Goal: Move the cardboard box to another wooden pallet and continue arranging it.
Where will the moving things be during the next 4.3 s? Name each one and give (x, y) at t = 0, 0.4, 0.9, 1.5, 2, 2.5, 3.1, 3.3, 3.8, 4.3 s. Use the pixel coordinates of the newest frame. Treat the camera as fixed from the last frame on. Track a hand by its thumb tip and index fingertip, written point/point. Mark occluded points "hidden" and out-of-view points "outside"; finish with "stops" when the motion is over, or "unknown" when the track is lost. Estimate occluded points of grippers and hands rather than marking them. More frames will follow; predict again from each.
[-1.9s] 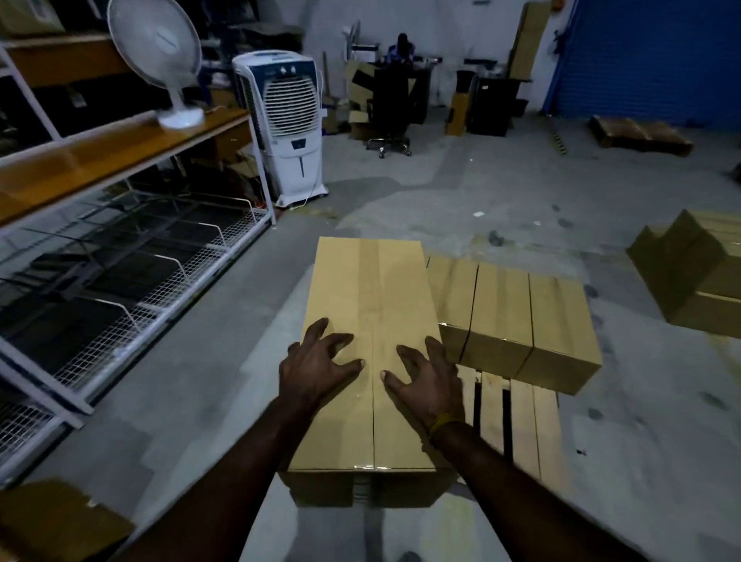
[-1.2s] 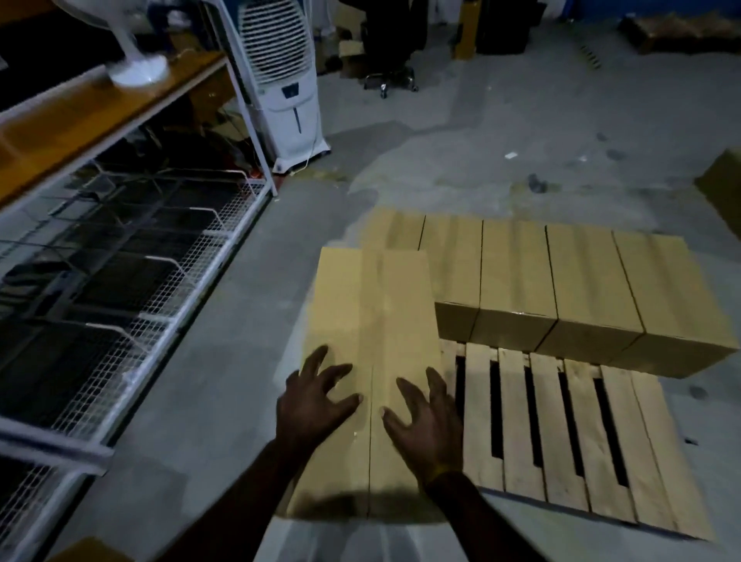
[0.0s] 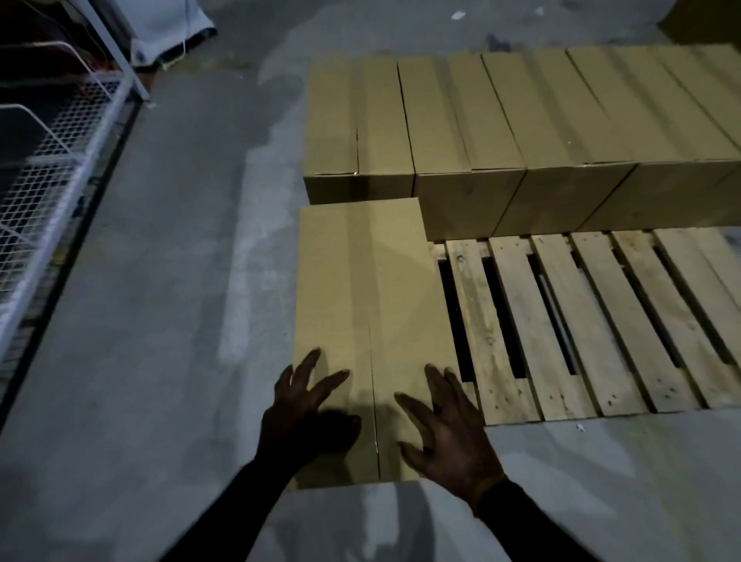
long taped cardboard box: (368, 330) (370, 322) (371, 315) (371, 290) (370, 285) stops
left hand: (359, 426)/(347, 371) (352, 474)/(346, 412) (349, 474)/(358, 433) (342, 441)/(349, 395) (346, 435)/(350, 388) (340, 428)/(346, 384) (345, 427)/(347, 379) (391, 413)/(375, 363) outside unknown
right hand: (401, 448)/(400, 396) (406, 477)/(402, 422) (414, 473)/(404, 434) (410, 436)/(400, 405) (412, 427)/(403, 399) (408, 425)/(399, 397) (408, 417)/(399, 384) (445, 404)/(437, 366) outside unknown

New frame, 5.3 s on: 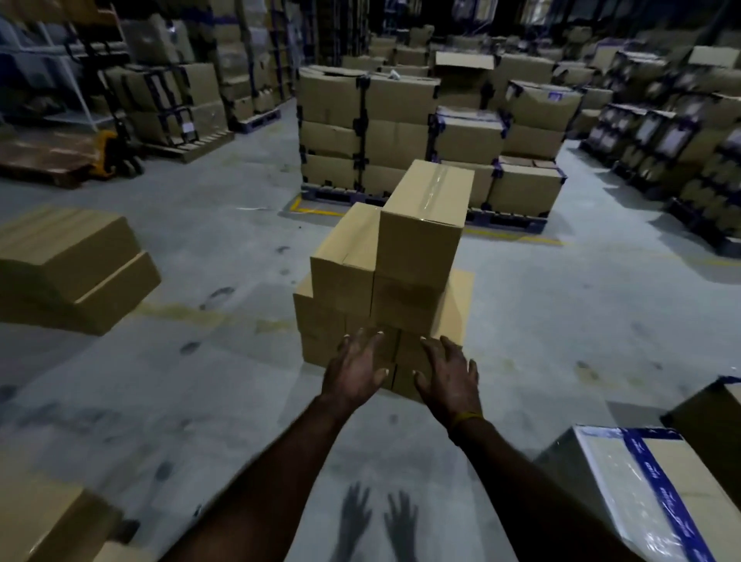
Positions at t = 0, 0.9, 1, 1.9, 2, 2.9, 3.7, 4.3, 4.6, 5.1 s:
long taped cardboard box: (424, 220) (424, 220) (424, 220) (425, 224) (419, 227) (288, 319) outside outside outside outside
left hand: (385, 367)/(377, 328) (425, 218)/(417, 202) (427, 214)/(420, 198) (425, 207)/(411, 198) (425, 211)/(410, 203) (337, 340)/(292, 335) outside unknown
right hand: (416, 370)/(427, 336) (446, 224)/(453, 211) (447, 220)/(453, 208) (437, 210)/(443, 206) (438, 212)/(443, 208) (353, 330)/(341, 314) outside unknown

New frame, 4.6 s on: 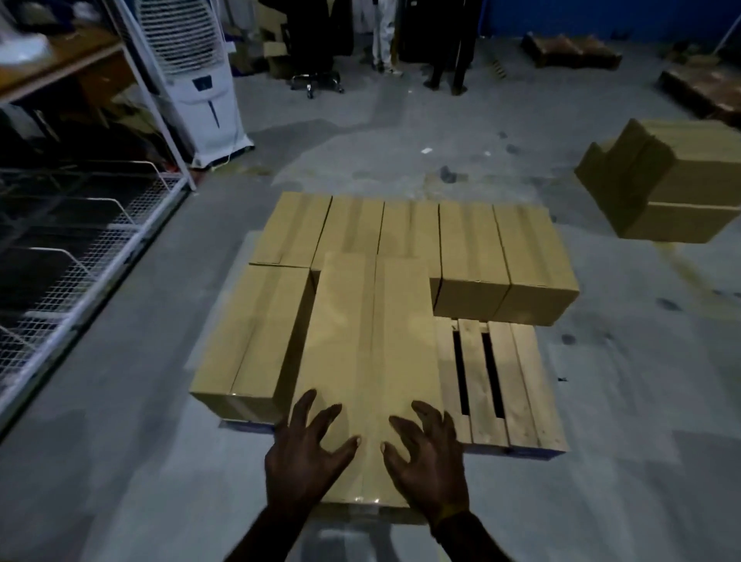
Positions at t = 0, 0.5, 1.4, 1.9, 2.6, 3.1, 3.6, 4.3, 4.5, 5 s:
long taped cardboard box: (370, 371) (339, 378) (337, 374) (336, 377) (327, 360) (327, 348) (329, 340) (330, 339) (330, 339) (334, 346)
left hand: (361, 437)/(340, 400) (332, 429)/(320, 407) (315, 466)/(323, 430) (313, 465)/(324, 432) (294, 434)/(308, 405) (293, 415)/(306, 390) (295, 404)/(306, 380) (294, 405)/(305, 381) (290, 404)/(298, 380) (329, 421)/(332, 393)
right hand: (385, 445)/(390, 420) (349, 435)/(352, 421) (355, 464)/(348, 428) (345, 465)/(342, 432) (332, 438)/(330, 413) (332, 418)/(332, 394) (334, 409)/(333, 386) (334, 408)/(334, 386) (332, 408)/(332, 386) (372, 410)/(370, 385)

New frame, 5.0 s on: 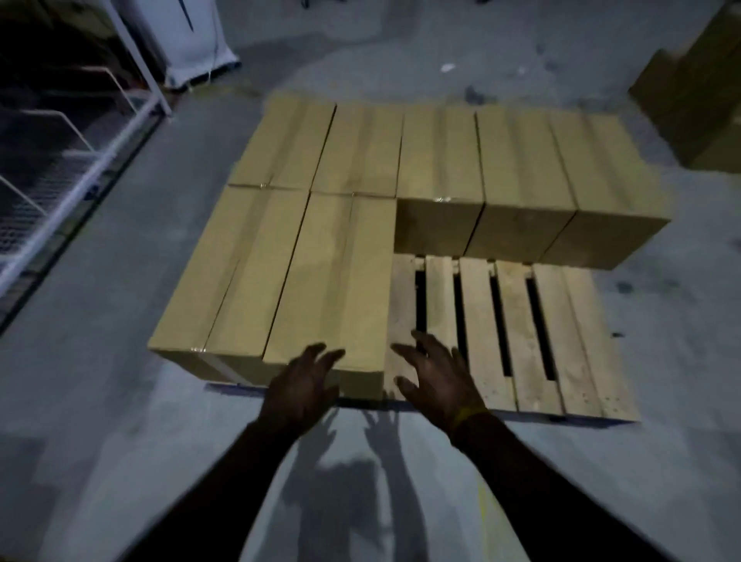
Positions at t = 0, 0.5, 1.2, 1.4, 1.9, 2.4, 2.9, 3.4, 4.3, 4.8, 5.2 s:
left hand: (336, 389)/(340, 350) outside unknown
right hand: (400, 373)/(395, 338) outside unknown

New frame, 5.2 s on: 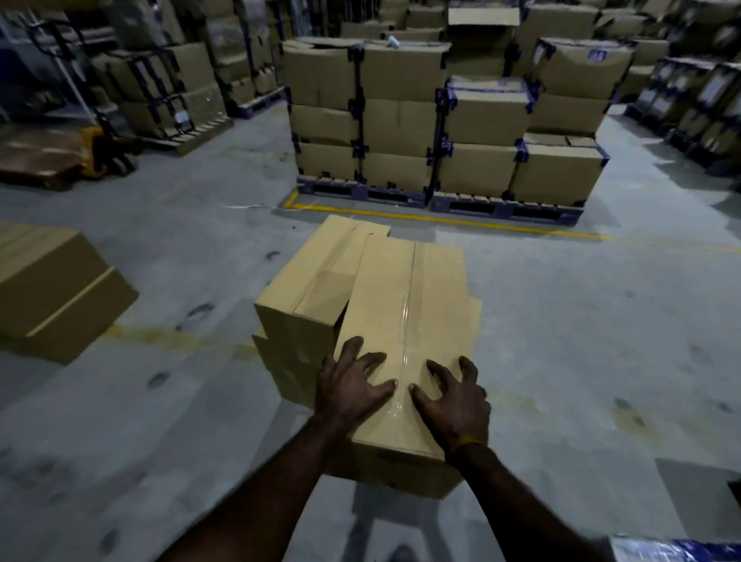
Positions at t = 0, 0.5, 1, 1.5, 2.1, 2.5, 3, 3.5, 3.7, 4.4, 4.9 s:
long taped cardboard box: (405, 345) (375, 455) outside outside outside outside outside outside outside outside outside
left hand: (396, 382)/(381, 354) outside/(327, 546) outside unknown
right hand: (412, 386)/(434, 364) outside/(408, 548) outside unknown

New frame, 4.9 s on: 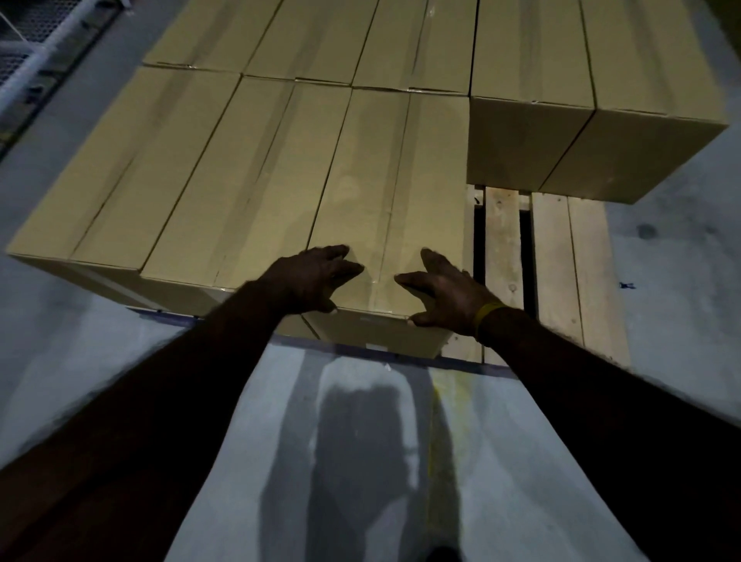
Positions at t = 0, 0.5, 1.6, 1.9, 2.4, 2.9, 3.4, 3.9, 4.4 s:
long taped cardboard box: (396, 203) (404, 220) (404, 220) (404, 220) (404, 220) hidden hidden hidden hidden

